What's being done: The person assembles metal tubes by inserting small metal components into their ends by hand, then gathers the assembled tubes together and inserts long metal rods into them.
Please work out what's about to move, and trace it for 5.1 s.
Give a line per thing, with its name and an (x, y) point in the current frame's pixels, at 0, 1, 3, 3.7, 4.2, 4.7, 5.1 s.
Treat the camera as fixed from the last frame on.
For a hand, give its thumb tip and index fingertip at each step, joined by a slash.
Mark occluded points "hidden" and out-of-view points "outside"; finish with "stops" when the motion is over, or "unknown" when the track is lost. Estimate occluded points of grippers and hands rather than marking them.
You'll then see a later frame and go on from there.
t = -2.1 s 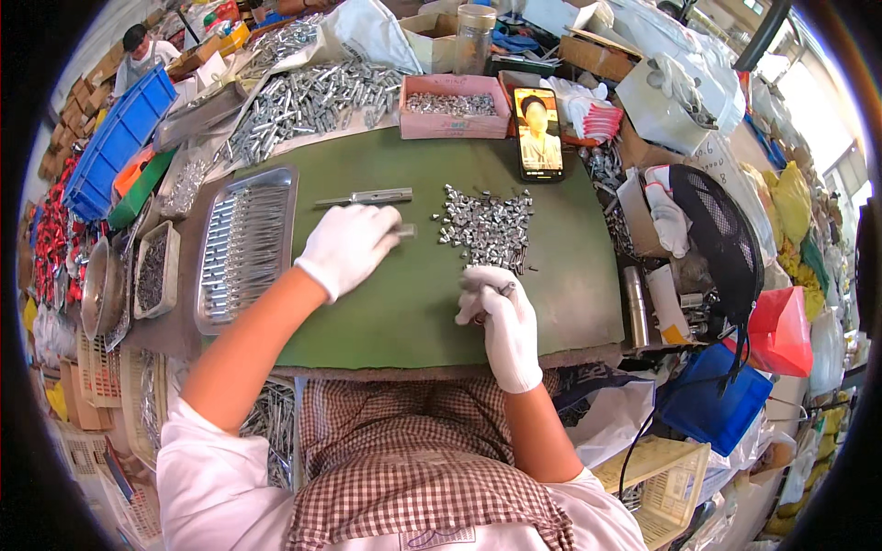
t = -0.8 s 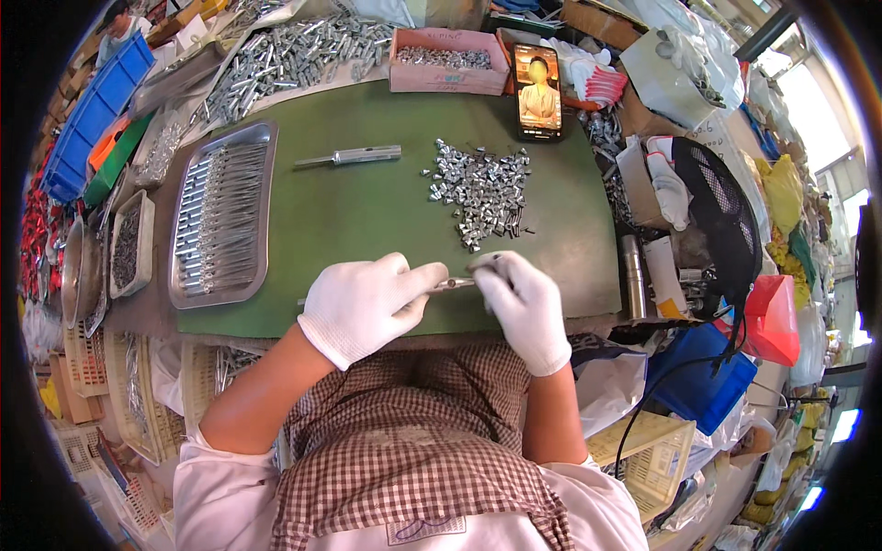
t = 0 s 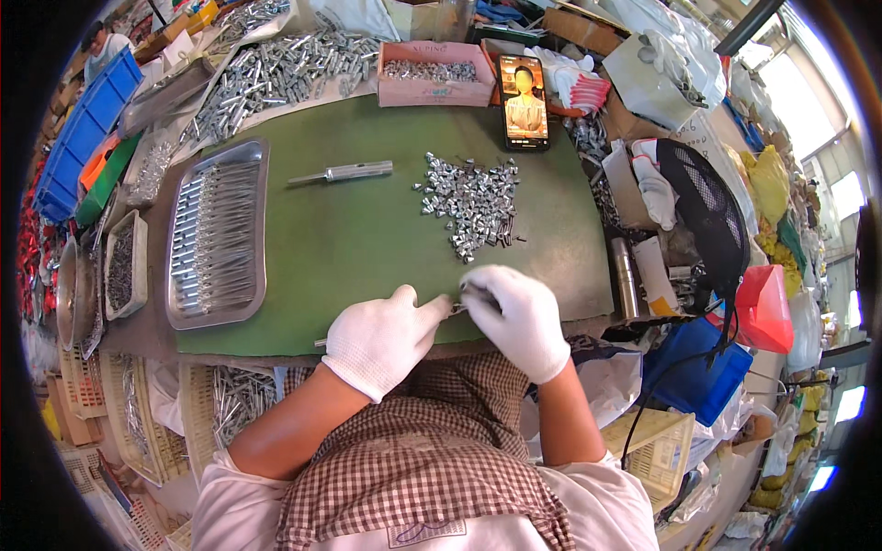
silver metal tube with thin rod: (345, 172) (345, 172) (345, 172) (345, 172) (345, 172) (349, 176) (401, 288)
slim dark metal hand tool: (487, 298) (475, 264) (508, 275) (512, 281) (502, 280) (486, 270) (469, 278)
left hand: (430, 326)/(438, 307) (431, 325)/(438, 306) (422, 324)/(444, 300) (414, 327)/(410, 305) (237, 322)/(234, 296) (366, 190)/(361, 176) (404, 306)/(412, 271)
right hand: (470, 293)/(471, 283) (472, 266)/(477, 258) (544, 241)/(504, 276) (554, 250)/(513, 289) (507, 253)/(480, 280) (470, 265)/(451, 249) (452, 284)/(441, 273)

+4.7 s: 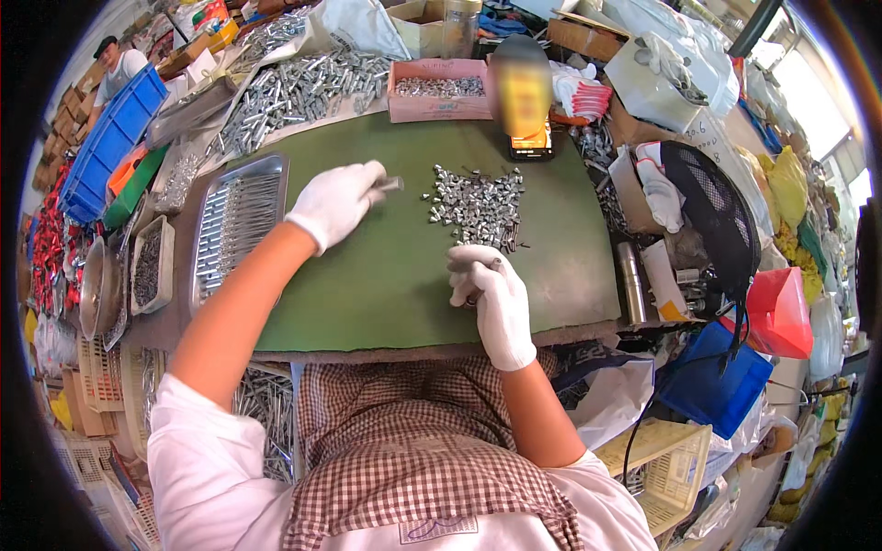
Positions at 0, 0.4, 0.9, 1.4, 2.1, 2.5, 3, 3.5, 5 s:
silver metal tube with thin rod: (361, 189) (407, 292) (406, 297) (406, 320) (407, 319) (406, 319) (408, 321) (401, 320) (401, 320)
slim dark metal hand tool: (488, 274) (472, 282) (481, 284) (504, 216) (474, 308) (504, 290) (488, 265) (484, 308) (491, 291)
left hand: (377, 201)/(373, 188) (410, 308)/(417, 275) (409, 306)/(427, 283) (424, 321)/(434, 308) (429, 323)/(433, 309) (429, 322)/(433, 307) (429, 324)/(434, 312) (428, 324)/(434, 307) (423, 328)/(440, 305)
right hand: (472, 269)/(454, 254) (454, 287)/(446, 278) (460, 291)/(460, 295) (503, 216)/(504, 211) (460, 314)/(464, 304) (484, 286)/(486, 280) (479, 271)/(490, 265) (466, 310)/(470, 299) (512, 264)/(477, 308)

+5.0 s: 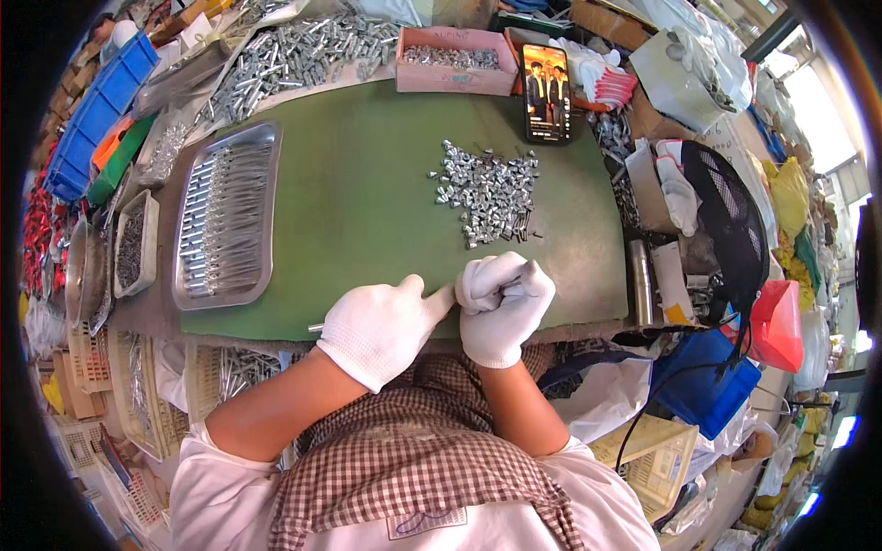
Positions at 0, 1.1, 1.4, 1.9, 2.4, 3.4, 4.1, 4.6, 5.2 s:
silver metal tube with thin rod: (402, 310) (405, 316) (405, 316) (410, 312) (406, 316) (456, 309) (503, 340) (430, 303) (409, 310)
slim dark metal hand tool: (506, 287) (474, 309) (475, 306) (508, 280) (500, 304) (548, 294) (547, 265) (545, 286) (507, 311)
left hand: (425, 318)/(445, 293) (434, 316)/(438, 294) (437, 316)/(440, 293) (437, 317)/(439, 297) (435, 319)/(440, 296) (463, 322)/(471, 287) (485, 338)/(504, 286) (422, 317)/(447, 286) (435, 313)/(444, 296)
right hand: (531, 260)/(488, 303) (460, 305)/(465, 298) (461, 305)/(467, 293) (496, 281)/(501, 272) (478, 299)/(483, 288) (509, 281)/(500, 267) (518, 261)/(500, 256) (519, 277)/(521, 266) (489, 305)/(485, 290)

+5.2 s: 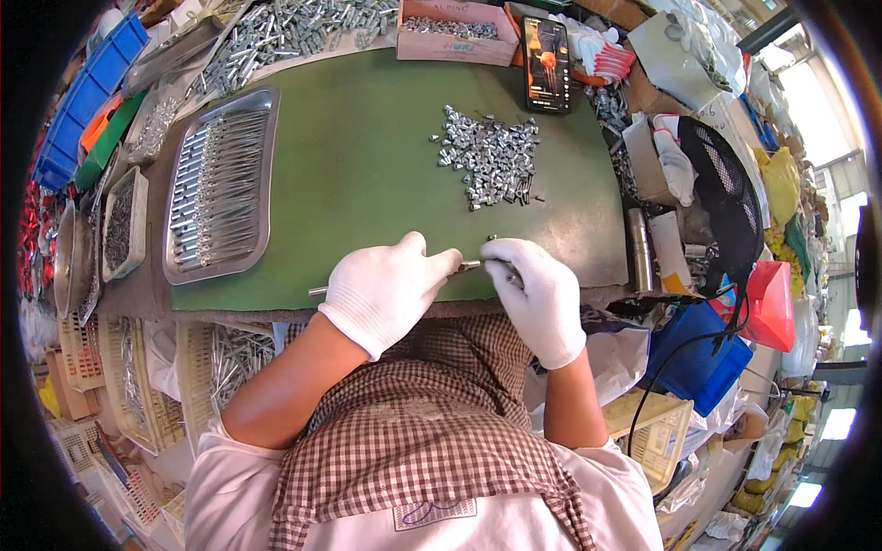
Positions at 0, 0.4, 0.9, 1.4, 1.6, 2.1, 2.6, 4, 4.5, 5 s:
silver metal tube with thin rod: (411, 275) (408, 277) (411, 277) (414, 275) (411, 271) (411, 277) (411, 279) (286, 320) hidden hidden
slim dark metal hand tool: (511, 274) (486, 280) (504, 268) (508, 249) (508, 262) (490, 269) (489, 267) (530, 240) (505, 203) hidden
left hand: (437, 278)/(445, 260) (438, 280)/(444, 261) (435, 280)/(440, 267) (439, 277)/(444, 264) (443, 276)/(446, 260) (443, 280)/(445, 262) (434, 277)/(449, 257) (313, 323)/(301, 302) (292, 322)/(291, 291) (386, 266)/(400, 233)
right hand: (493, 268)/(489, 252) (462, 276)/(470, 267) (483, 265)/(486, 252) (503, 247)/(504, 239) (487, 262)/(488, 253) (470, 271)/(477, 265) (467, 273)/(482, 262) (568, 197)/(539, 233) (530, 151)/(503, 146) (514, 28)/(509, 27)

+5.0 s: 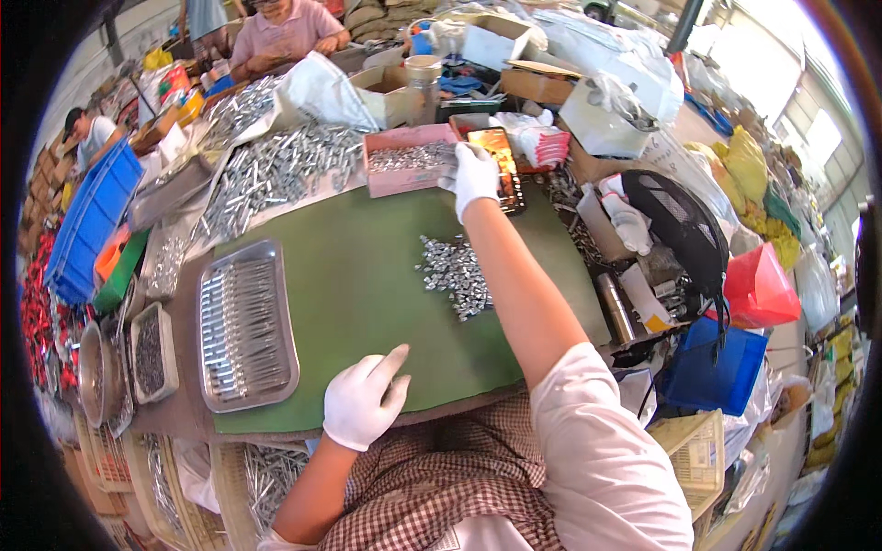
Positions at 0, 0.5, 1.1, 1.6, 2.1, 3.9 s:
left hand: (398, 380)/(403, 352) (383, 374)/(395, 353) (352, 420)/(361, 406) (333, 444)/(328, 428) (311, 461)/(293, 441) (345, 457)/(344, 440)
right hand: (459, 143)/(455, 142) (506, 359)/(502, 346) (637, 483)/(634, 497) (634, 480)/(639, 493) (630, 473)/(640, 475) unknown

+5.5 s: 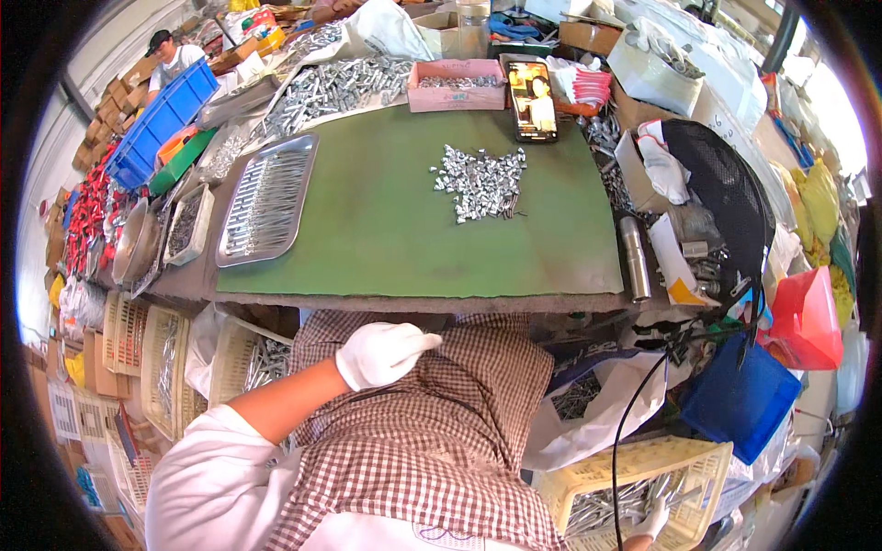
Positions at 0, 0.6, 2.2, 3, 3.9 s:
bunch of metal tubes with rods: (667, 496) (682, 519) (524, 401) (454, 339) (448, 331)
small bunch of metal tubes: hidden hidden hidden (355, 306) (360, 342)
left hand: (414, 350)/(433, 337) (444, 374)/(469, 369) (600, 363)/(616, 297) (373, 310)/(381, 293) (350, 308)/(379, 317)
right hand: (716, 508)/(706, 509) (669, 521)/(676, 512) (534, 342)/(532, 312) (449, 364)/(447, 313) (433, 361)/(431, 324)

